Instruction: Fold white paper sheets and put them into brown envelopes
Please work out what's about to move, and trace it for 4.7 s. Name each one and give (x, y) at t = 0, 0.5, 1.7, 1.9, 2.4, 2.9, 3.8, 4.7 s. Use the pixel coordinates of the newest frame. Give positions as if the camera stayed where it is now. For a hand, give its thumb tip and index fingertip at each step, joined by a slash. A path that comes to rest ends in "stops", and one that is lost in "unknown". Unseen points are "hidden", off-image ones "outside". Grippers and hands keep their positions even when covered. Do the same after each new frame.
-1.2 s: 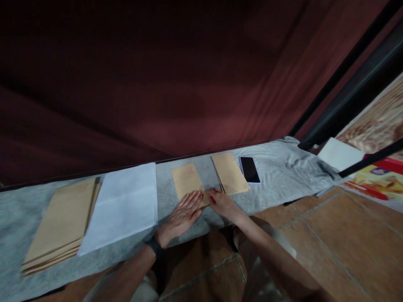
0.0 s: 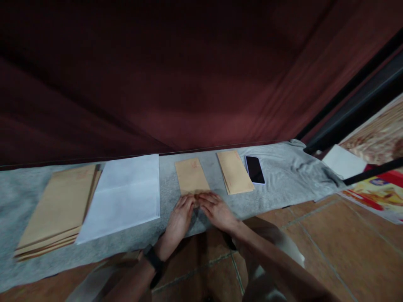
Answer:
brown envelope: (193, 181) (194, 181) (195, 180) (195, 179) (194, 181) (200, 173) (198, 181) (197, 181)
left hand: (193, 204)/(197, 204) (189, 206)/(195, 194) (201, 205)/(206, 191) (200, 211)/(204, 195) (190, 201)/(183, 184) (192, 180)/(187, 166) (206, 192)/(210, 180) (205, 219)/(210, 205)
right hand: (202, 208)/(196, 200) (201, 218)/(202, 198) (200, 219)/(202, 199) (199, 217)/(201, 198) (197, 214)/(200, 195) (207, 189)/(205, 195) (210, 198)/(205, 202) (215, 194)/(212, 191)

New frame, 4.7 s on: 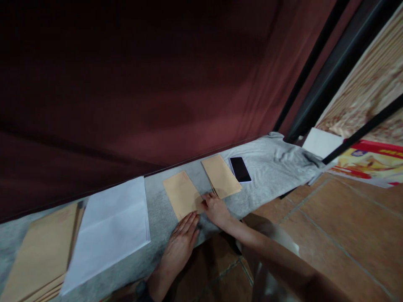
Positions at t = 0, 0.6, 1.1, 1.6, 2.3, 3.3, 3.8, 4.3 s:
brown envelope: (183, 195) (193, 182) (220, 174) stops
white paper sheet: (111, 228) (111, 228) (111, 228) (111, 228) (111, 228) (106, 230) (150, 217) (180, 204)
left hand: (198, 232)/(201, 216) (192, 221)/(196, 206) (191, 223)/(198, 211) (190, 224)/(198, 213) (146, 248)/(136, 225) (130, 242)/(122, 250) (180, 226)/(176, 230) (182, 214)/(180, 202)
right hand: (204, 204)/(201, 201) (214, 189)/(215, 187) (237, 181)/(239, 180) (240, 186)/(239, 184) (200, 201)/(196, 200) (188, 209)/(183, 210) (182, 202)/(179, 208) unknown

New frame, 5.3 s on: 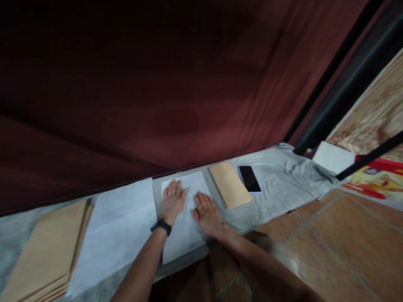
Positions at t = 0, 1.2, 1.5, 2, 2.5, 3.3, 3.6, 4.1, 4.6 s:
white paper sheet: (188, 213) (188, 210) (189, 210) (188, 210) (188, 216) (183, 203) stops
left hand: (186, 191)/(180, 182) (183, 232)/(175, 215) (185, 242)/(181, 221) (179, 254)/(187, 235) (173, 252)/(176, 244) (165, 215)/(160, 226) (164, 213)/(160, 222) (163, 212)/(163, 217) (163, 213)/(158, 211)
right hand: (194, 211)/(196, 197) (201, 219)/(203, 202) (206, 224)/(207, 206) (212, 253)/(203, 222) (217, 224)/(215, 227) (205, 191)/(207, 193) (203, 190)/(207, 190) (196, 194)/(196, 187) (185, 209)/(186, 196)

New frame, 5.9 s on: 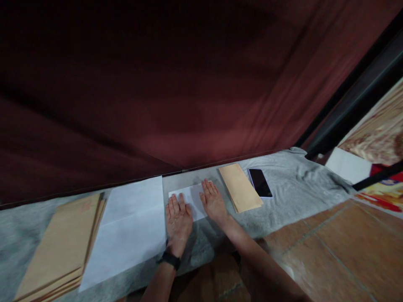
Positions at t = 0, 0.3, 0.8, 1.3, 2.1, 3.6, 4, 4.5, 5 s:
white paper sheet: (192, 204) (194, 202) (193, 203) (194, 204) (194, 202) (194, 203) (194, 203) (193, 194) (196, 193)
left hand: (186, 207)/(179, 196) (184, 211)/(183, 197) (186, 209)/(178, 196) (201, 202)/(198, 189) (185, 207)/(180, 195) (188, 210)/(181, 198) (179, 208)/(172, 198) (178, 197)/(170, 187) (188, 203)/(183, 193)
right hand: (202, 195)/(203, 184) (187, 200)/(188, 190) (208, 195)/(209, 184) (209, 195)/(211, 184) (191, 210)/(191, 197) (213, 201)/(214, 189) (198, 220)/(197, 206) (199, 211)/(194, 201) (213, 197)/(209, 194)

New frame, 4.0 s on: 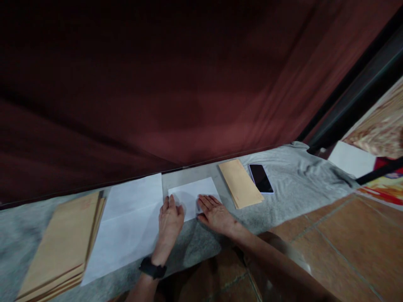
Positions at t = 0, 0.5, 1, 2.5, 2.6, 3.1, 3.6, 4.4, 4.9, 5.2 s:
white paper sheet: (193, 200) (192, 190) (195, 190) (196, 205) stops
left hand: (178, 205)/(172, 195) (176, 194)/(168, 184) (187, 200)/(182, 190) (198, 203)/(190, 191) (195, 203)/(186, 192) (187, 205)/(181, 194) (186, 207)/(183, 194) (203, 208)/(201, 193) (193, 206)/(186, 194) (187, 208)/(178, 197)
right hand: (198, 217)/(197, 203) (198, 208)/(193, 198) (212, 193)/(208, 191) (204, 205)/(201, 194) (206, 204)/(205, 191) (211, 198)/(210, 186) (192, 201)/(193, 190) (207, 197)/(210, 185) (209, 197)/(212, 184) (213, 198)/(215, 185)

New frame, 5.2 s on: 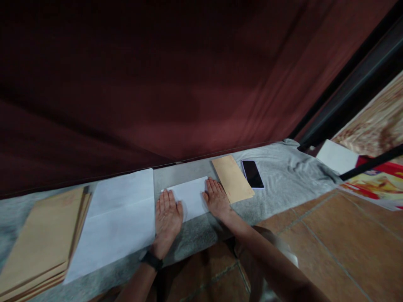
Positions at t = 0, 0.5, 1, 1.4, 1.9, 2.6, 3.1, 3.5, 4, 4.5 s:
white paper sheet: (188, 200) (188, 200) (187, 200) (188, 200) (187, 200) (188, 200) (188, 200) (190, 190) (186, 202) (188, 207)
left hand: (179, 204)/(170, 192) (190, 206)/(187, 191) (186, 209)/(179, 195) (179, 211)/(171, 198) (192, 199)/(189, 186) (178, 201)/(170, 189) (177, 203)/(169, 190) (173, 197)/(166, 185) (166, 192)/(171, 180) (202, 209)/(209, 199)
right hand: (205, 193)/(208, 181) (191, 211)/(187, 196) (197, 206)/(196, 192) (205, 203)/(205, 189) (196, 195)/(194, 185) (205, 192)/(208, 181) (210, 194)/(212, 190) (210, 184)/(209, 186) (198, 217)/(189, 216) (202, 228)/(188, 224)

